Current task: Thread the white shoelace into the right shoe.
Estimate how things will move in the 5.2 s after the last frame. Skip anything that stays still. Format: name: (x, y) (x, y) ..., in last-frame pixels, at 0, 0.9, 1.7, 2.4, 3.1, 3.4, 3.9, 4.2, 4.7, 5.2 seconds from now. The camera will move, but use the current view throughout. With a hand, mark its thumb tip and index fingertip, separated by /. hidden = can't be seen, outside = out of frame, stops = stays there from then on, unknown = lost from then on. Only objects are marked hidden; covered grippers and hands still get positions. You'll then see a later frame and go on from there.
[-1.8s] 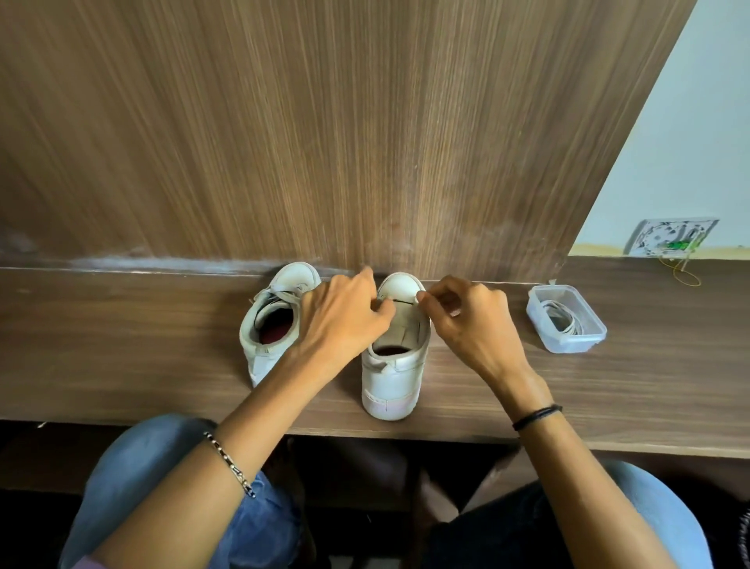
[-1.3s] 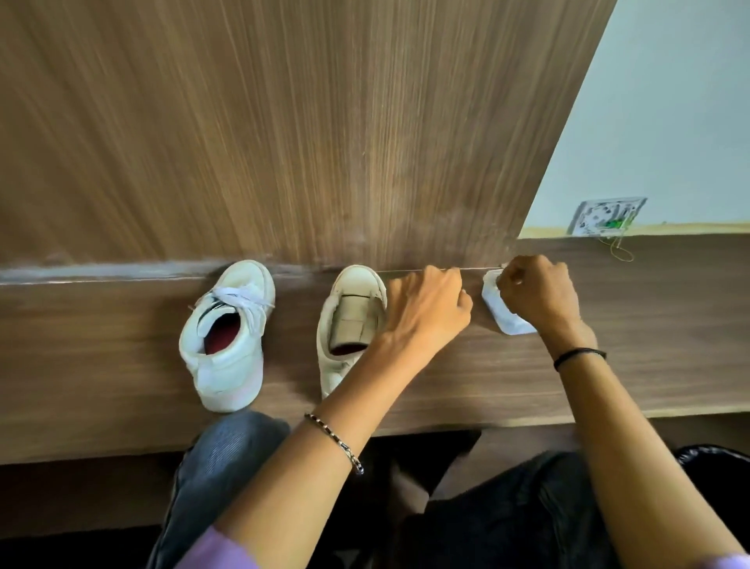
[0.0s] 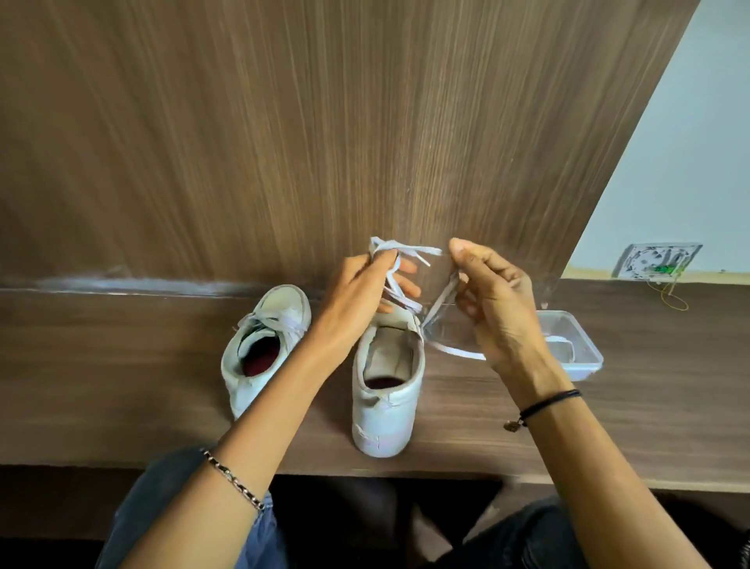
white shoelace: (420, 307) (396, 261) (414, 323) (433, 345) (493, 363) (495, 364) (493, 363) (488, 364) (483, 366) (480, 368)
left hand: (391, 252)/(414, 272) (339, 252)/(353, 250) (407, 281)/(409, 288) (370, 336)/(354, 340) (361, 331)/(371, 326) (362, 332)/(378, 324) (364, 331)/(384, 322) (362, 334)/(384, 327) (369, 323)/(381, 327) (365, 326)/(373, 324)
right hand: (452, 252)/(448, 250) (474, 261)/(474, 259) (411, 263)/(399, 267) (458, 251)/(462, 259) (383, 324)/(376, 332) (395, 323)/(386, 331) (391, 323)/(382, 334) (388, 325)/(385, 337) (383, 327)/(373, 333) (383, 331)/(376, 327)

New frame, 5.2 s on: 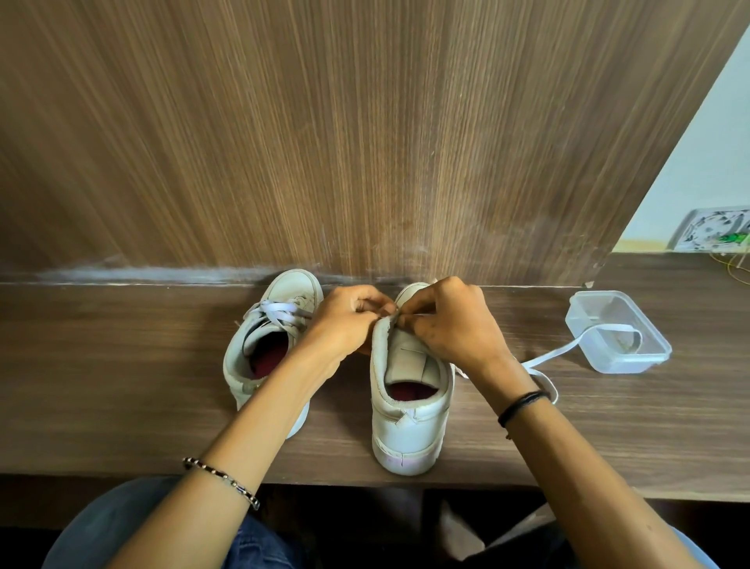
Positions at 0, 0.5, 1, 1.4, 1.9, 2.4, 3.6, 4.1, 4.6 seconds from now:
white shoelace: (530, 366) (463, 367) (466, 363) (465, 359) (467, 357) (452, 338) (420, 245) (402, 268) (398, 291)
left hand: (386, 315)/(395, 313) (300, 235)/(311, 236) (377, 269)/(375, 287) (368, 250)/(364, 271) (375, 288)/(375, 295) (324, 235)/(331, 255) (379, 251)/(376, 281) (419, 268)/(422, 285) (381, 277)/(371, 255)
right hand: (407, 320)/(398, 317) (408, 324)/(411, 311) (416, 309)/(414, 308) (420, 301)/(416, 305) (420, 307)/(417, 310) (424, 285)/(425, 297) (480, 223)/(478, 231) (428, 266)/(415, 270) (424, 261)/(414, 260)

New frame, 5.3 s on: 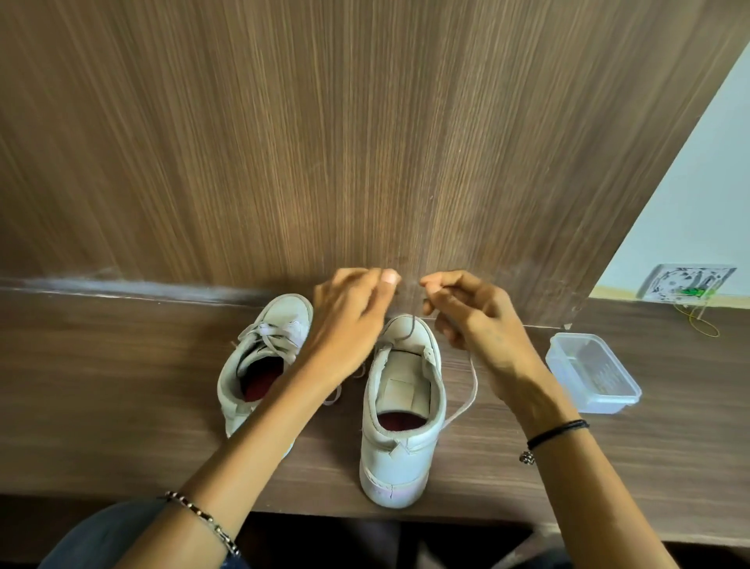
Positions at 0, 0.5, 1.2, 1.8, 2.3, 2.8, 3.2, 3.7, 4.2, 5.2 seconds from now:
white shoelace: (408, 328) (377, 330) (393, 308) (325, 347) (321, 348) (327, 354) (326, 354) (422, 335) (434, 352) (427, 352)
white unlaced sneaker: (402, 413) (402, 413) (402, 413) (401, 415) (401, 416) (403, 421) (403, 419) (405, 418) (419, 411) (419, 411)
left hand: (388, 273)/(400, 280) (363, 296)/(373, 285) (407, 302)/(410, 306) (396, 337)/(417, 345) (415, 337)/(415, 339) (417, 343)/(424, 337) (413, 346)/(411, 345) (432, 351)/(424, 341) (361, 328)/(379, 325) (352, 337)/(371, 348)
right hand: (433, 290)/(423, 288) (443, 293)/(438, 296) (441, 301)/(436, 301) (403, 333)/(433, 358) (441, 354)/(450, 371) (437, 353)/(439, 364) (434, 350)/(434, 363) (441, 362)/(434, 363) (519, 290)/(533, 284) (532, 270)/(528, 277)

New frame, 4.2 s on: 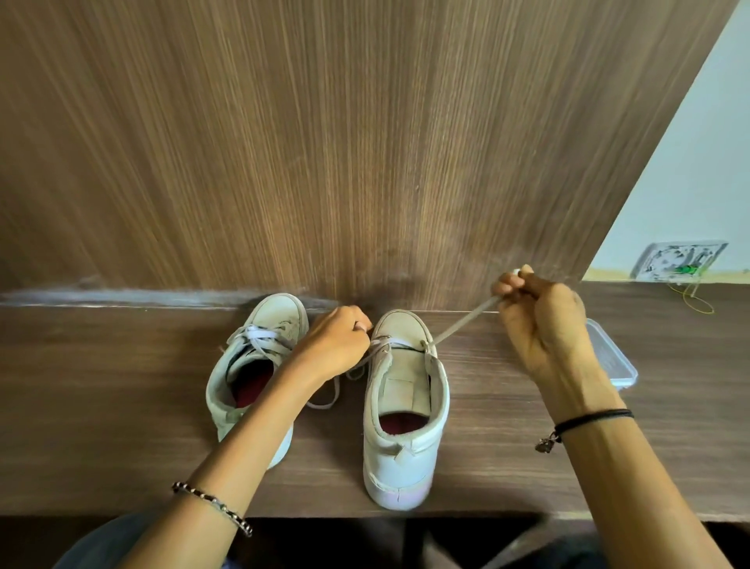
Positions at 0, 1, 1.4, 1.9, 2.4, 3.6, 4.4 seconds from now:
white shoelace: (428, 345) (420, 346) (383, 334) (408, 344) (397, 340) (393, 343) (376, 349)
left hand: (352, 325)/(371, 321) (343, 335)/(364, 345) (370, 283)/(382, 269) (348, 331)/(366, 327) (379, 342)/(373, 326) (330, 324)/(348, 328) (322, 330)/(307, 350)
right hand: (510, 277)/(524, 271) (522, 257)/(519, 264) (433, 342)/(440, 354) (487, 265)/(471, 289) (434, 336)/(431, 340) (565, 268)/(549, 276) (418, 342)/(413, 348)

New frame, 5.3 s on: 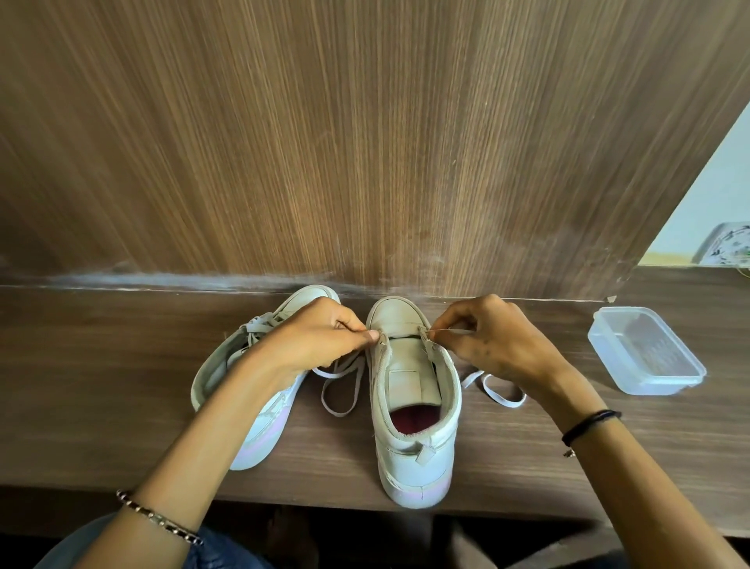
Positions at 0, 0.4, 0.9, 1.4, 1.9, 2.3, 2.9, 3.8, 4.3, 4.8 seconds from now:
white shoelace: (404, 337) (408, 334) (407, 332) (397, 331) (408, 334) (409, 334) (412, 333) (430, 321) (418, 323) (421, 318)
left hand: (380, 331)/(369, 343) (376, 322)/(377, 328) (384, 317)/(383, 327) (382, 318)/(381, 336) (386, 322)/(380, 335) (385, 322)/(385, 332) (393, 322)/(377, 338) (444, 263)/(452, 304) (383, 288)/(397, 292) (371, 263)/(358, 291)
right hand: (427, 333)/(431, 337) (431, 333)/(432, 337) (419, 321)/(417, 315) (406, 327)/(401, 326) (456, 311)/(443, 309) (436, 332)/(439, 340) (435, 330)/(444, 344) (455, 267)/(467, 303) (493, 249)/(492, 280) (484, 241)/(475, 277)

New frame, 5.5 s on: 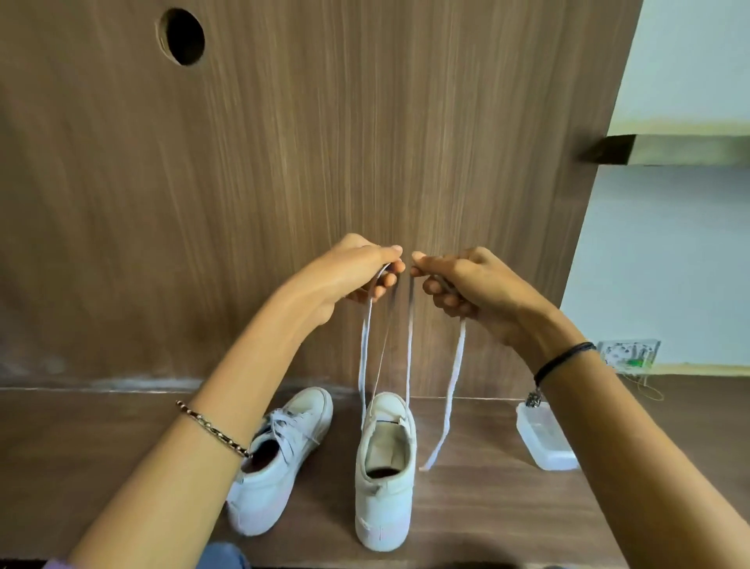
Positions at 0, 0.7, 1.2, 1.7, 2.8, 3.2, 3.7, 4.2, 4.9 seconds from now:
white shoelace: (409, 334) (420, 271) (424, 240) (423, 227) (446, 243) (449, 256) (440, 265) (378, 277) (394, 285)
left hand: (402, 245)/(405, 270) (440, 138)/(444, 166) (447, 89)/(443, 114) (435, 52)/(429, 84) (411, 99)/(425, 124) (415, 124)/(430, 140) (416, 138)/(423, 167) (382, 120)/(390, 136) (400, 123)/(410, 144)
right hand: (415, 255)/(409, 282) (446, 147)/(432, 186) (453, 101)/(433, 135) (420, 112)/(420, 115) (443, 58)/(433, 81) (445, 95)/(434, 126) (428, 142)/(424, 171) (402, 141)/(401, 182) (385, 167)/(376, 187)

